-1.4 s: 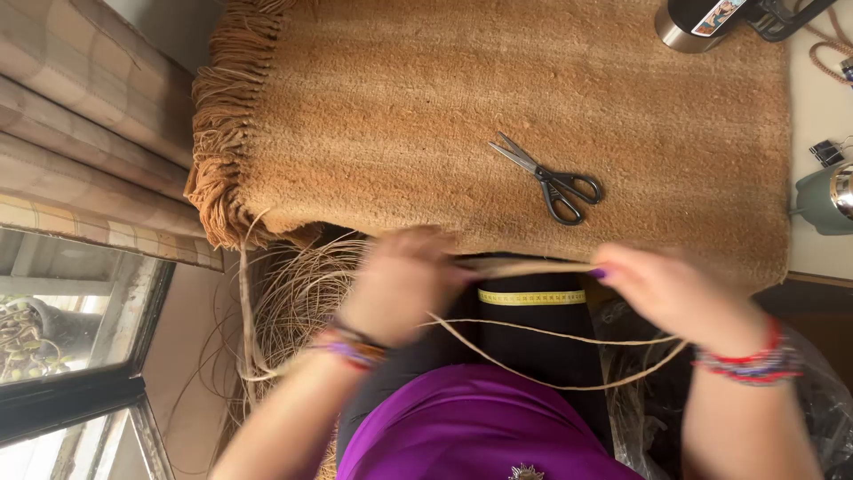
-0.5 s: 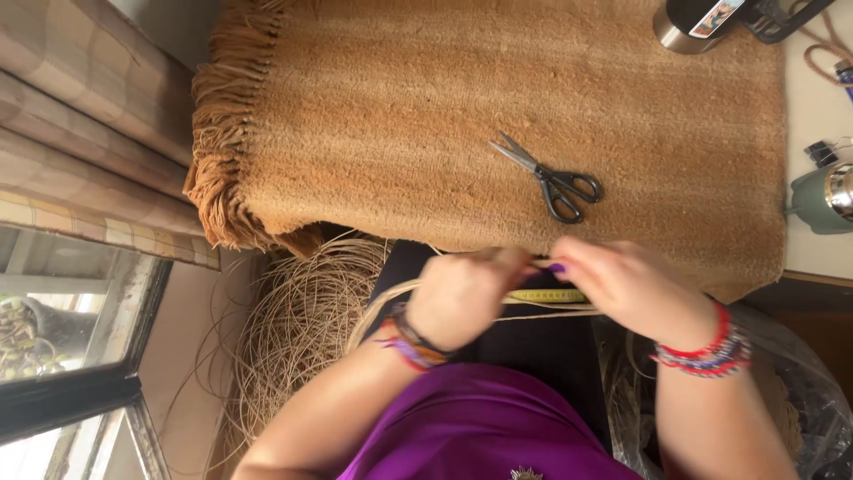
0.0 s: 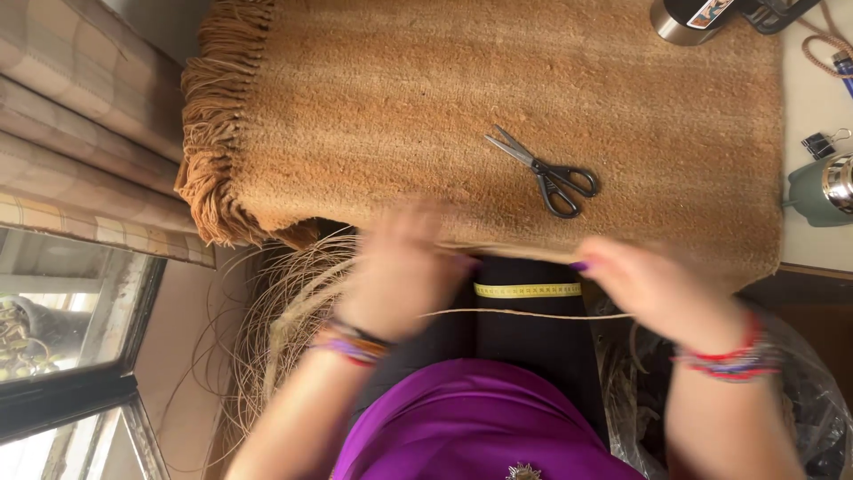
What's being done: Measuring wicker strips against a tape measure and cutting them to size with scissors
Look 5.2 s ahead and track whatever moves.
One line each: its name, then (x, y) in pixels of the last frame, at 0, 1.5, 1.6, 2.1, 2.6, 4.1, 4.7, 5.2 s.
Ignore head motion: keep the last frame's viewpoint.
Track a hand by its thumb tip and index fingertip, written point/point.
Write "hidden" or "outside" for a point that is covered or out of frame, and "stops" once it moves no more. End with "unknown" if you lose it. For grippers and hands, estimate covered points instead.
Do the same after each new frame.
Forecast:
black-handled scissors: (542, 169) (542, 169) (542, 169) (542, 169) (542, 169) (545, 280) (534, 273) (548, 203)
bunch of wicker strips: (520, 252) (502, 265) (427, 292) (484, 250) (464, 248) (478, 246) (504, 287) (498, 268)
single long wicker strand: hidden hidden hidden hidden hidden (594, 249) (604, 250) (551, 243)
left hand: (470, 266)/(454, 231) (463, 274)/(459, 235) (537, 293)/(542, 239) (371, 254)/(396, 231) (329, 240)/(338, 232) (466, 257)/(468, 280) (492, 297)/(489, 316) (488, 284)/(489, 303)
right hand: (588, 268)/(580, 261) (555, 268)/(546, 266) (528, 272)/(538, 284) (591, 271)/(582, 266) (605, 272)/(599, 268) (548, 322)/(525, 305) (527, 309)/(522, 312) (553, 250)/(562, 205)

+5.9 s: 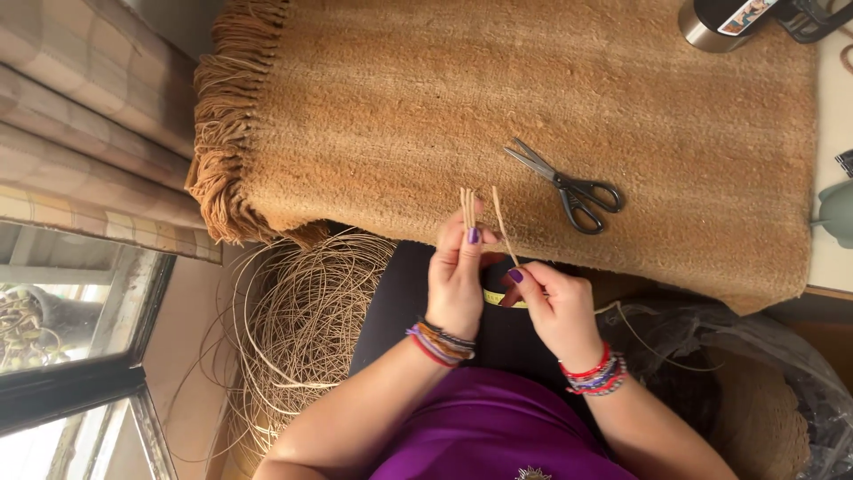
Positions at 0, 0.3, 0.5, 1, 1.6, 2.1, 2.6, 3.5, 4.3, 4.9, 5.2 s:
bunch of wicker strips: (469, 213) (468, 212) (483, 214) (480, 206) (466, 257) (523, 251) (559, 289) (558, 257) (549, 261) (561, 270) (533, 235)
left hand: (475, 232)/(498, 244) (474, 227)/(497, 228) (487, 229)/(512, 230) (480, 220)/(505, 231) (583, 314)/(580, 276) (399, 250)/(400, 239) (549, 291)/(545, 286) (451, 259)/(478, 243) (425, 261)/(442, 250) (490, 274)/(509, 259) (393, 258)/(391, 249)
right hand: (514, 271)/(503, 288) (514, 267)/(507, 285) (510, 267)/(506, 288) (512, 267)/(507, 275) (553, 274)/(553, 285) (655, 282)/(647, 263) (580, 294)/(593, 296) (669, 279)/(656, 274) (668, 288)/(672, 292) (622, 289)/(620, 283) (679, 285)/(687, 294)

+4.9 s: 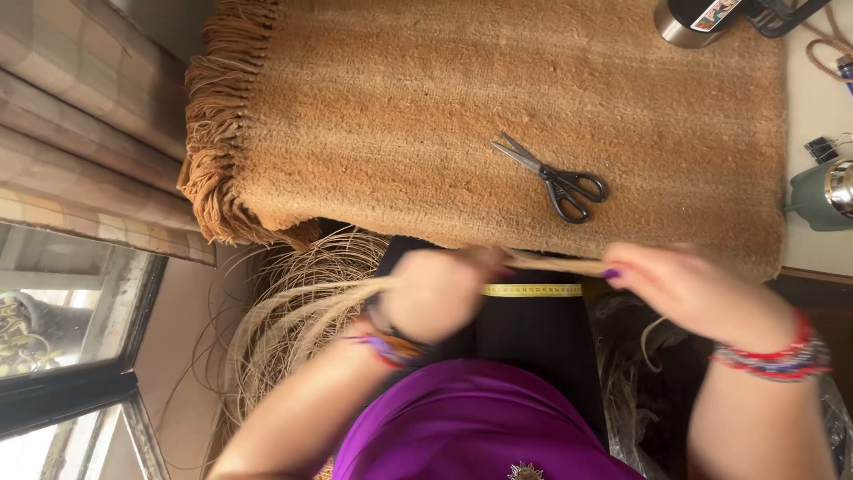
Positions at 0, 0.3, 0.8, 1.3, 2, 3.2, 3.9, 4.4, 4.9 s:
black-handled scissors: (549, 176) (549, 176) (549, 176) (549, 176) (549, 176) (548, 174) (549, 298) (535, 276) (574, 207)
bunch of wicker strips: (553, 264) (525, 231) (524, 251) (535, 271) (420, 291) (520, 255) (481, 243) (505, 271) (492, 244)
single long wicker strand: hidden hidden hidden hidden hidden (597, 296) (561, 241) (576, 254) (563, 273)
left hand: (483, 269)/(502, 254) (387, 256)/(386, 248) (416, 258)/(437, 244) (516, 281)/(531, 257) (542, 297)/(547, 245) (508, 267)/(505, 267) (475, 257)/(477, 272) (498, 278)/(498, 295) (487, 254)/(488, 283)
right hand: (613, 281)/(611, 276) (667, 276)/(676, 285) (616, 273)/(622, 275) (553, 277)/(539, 272) (542, 287)/(526, 276) (571, 207)/(568, 178) (555, 347)/(535, 326) (534, 307)/(533, 317) (555, 243)/(577, 224)

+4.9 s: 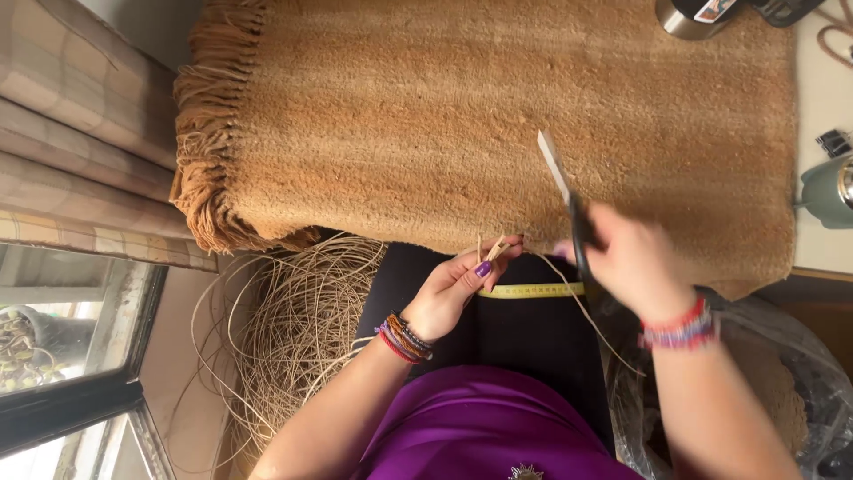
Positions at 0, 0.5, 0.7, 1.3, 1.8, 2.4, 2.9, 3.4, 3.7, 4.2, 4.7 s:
black-handled scissors: (576, 213) (566, 180) stops
bunch of wicker strips: (493, 253) (488, 240) (465, 222) (507, 248) (527, 267) (534, 271) (532, 278) (530, 271) (485, 218) (518, 266) (531, 259)
single long wicker strand: (566, 283) (543, 292) (508, 259) (520, 363) (523, 373) (535, 373) (537, 375) (531, 372) hidden hidden hidden
left hand: (487, 265)/(490, 293) (487, 243)/(501, 275) (470, 231)/(492, 236) (501, 261)/(518, 280) (527, 280)/(538, 311) (532, 285)/(553, 305) (535, 292)/(554, 313) (529, 285)/(537, 314) (490, 227)/(511, 249) (551, 299)/(528, 300) (413, 269)/(446, 247)
right hand: (558, 248)/(580, 228) (527, 267)/(523, 266) (504, 282)/(506, 313) (531, 266)/(529, 225) (528, 266)/(519, 241) (536, 269)/(524, 243) (534, 278)/(518, 259) (534, 276)/(523, 231) (509, 286)/(475, 276) (548, 286)/(551, 298) (619, 286)/(610, 263)

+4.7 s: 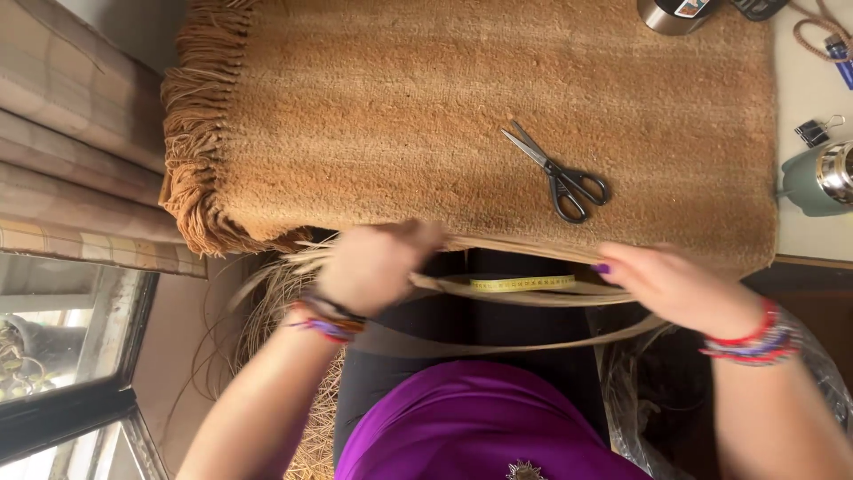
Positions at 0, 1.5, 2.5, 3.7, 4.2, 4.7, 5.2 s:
bunch of wicker strips: (520, 247) (536, 278) (507, 262) (536, 282) (512, 280) (478, 257) (503, 267)
left hand: (403, 259)/(435, 236) (497, 288)/(499, 283) (391, 262)/(379, 259) (517, 296)/(503, 288) (512, 314)/(506, 276) (368, 266)/(359, 264) (404, 281)/(435, 256)
right hand: (607, 271)/(598, 249) (575, 295)/(588, 289) (629, 288)/(632, 289) (573, 297)/(574, 294) (531, 295)/(542, 291) (587, 284)/(601, 287) (585, 286)/(588, 285)

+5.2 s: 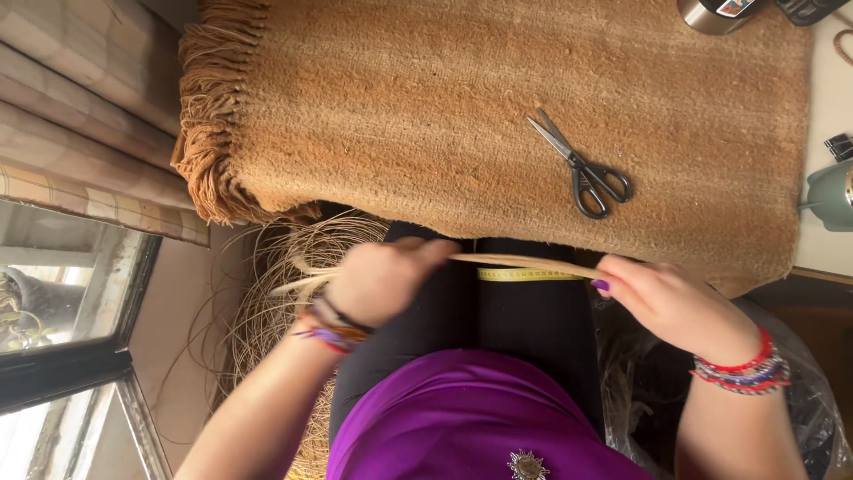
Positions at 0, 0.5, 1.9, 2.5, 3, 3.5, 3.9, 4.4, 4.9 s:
black-handled scissors: (578, 164) (578, 164) (596, 225) (525, 275) (536, 273) (596, 144) stops
bunch of wicker strips: (520, 261) (527, 301) (465, 226) (502, 261) (503, 253) (497, 249) (480, 205) hidden hidden
single long wicker strand: hidden hidden (540, 221) (570, 239) (599, 250) (555, 240) (561, 257) (597, 234) (537, 253)
left hand: (418, 267)/(451, 245) (535, 309)/(516, 295) (461, 241)/(455, 245) (488, 263)/(478, 273) (504, 267)/(502, 300) (495, 263)/(530, 240) (475, 218)/(512, 220) (506, 263)/(500, 234) (533, 261)/(516, 229)
right hand: (602, 287)/(604, 287) (543, 308)/(565, 311) (594, 263)/(593, 233) (516, 319)/(512, 303) (531, 310)/(540, 323) (573, 223)/(548, 195) (581, 301)/(555, 277) (617, 267)/(610, 273) (555, 271)/(548, 276)

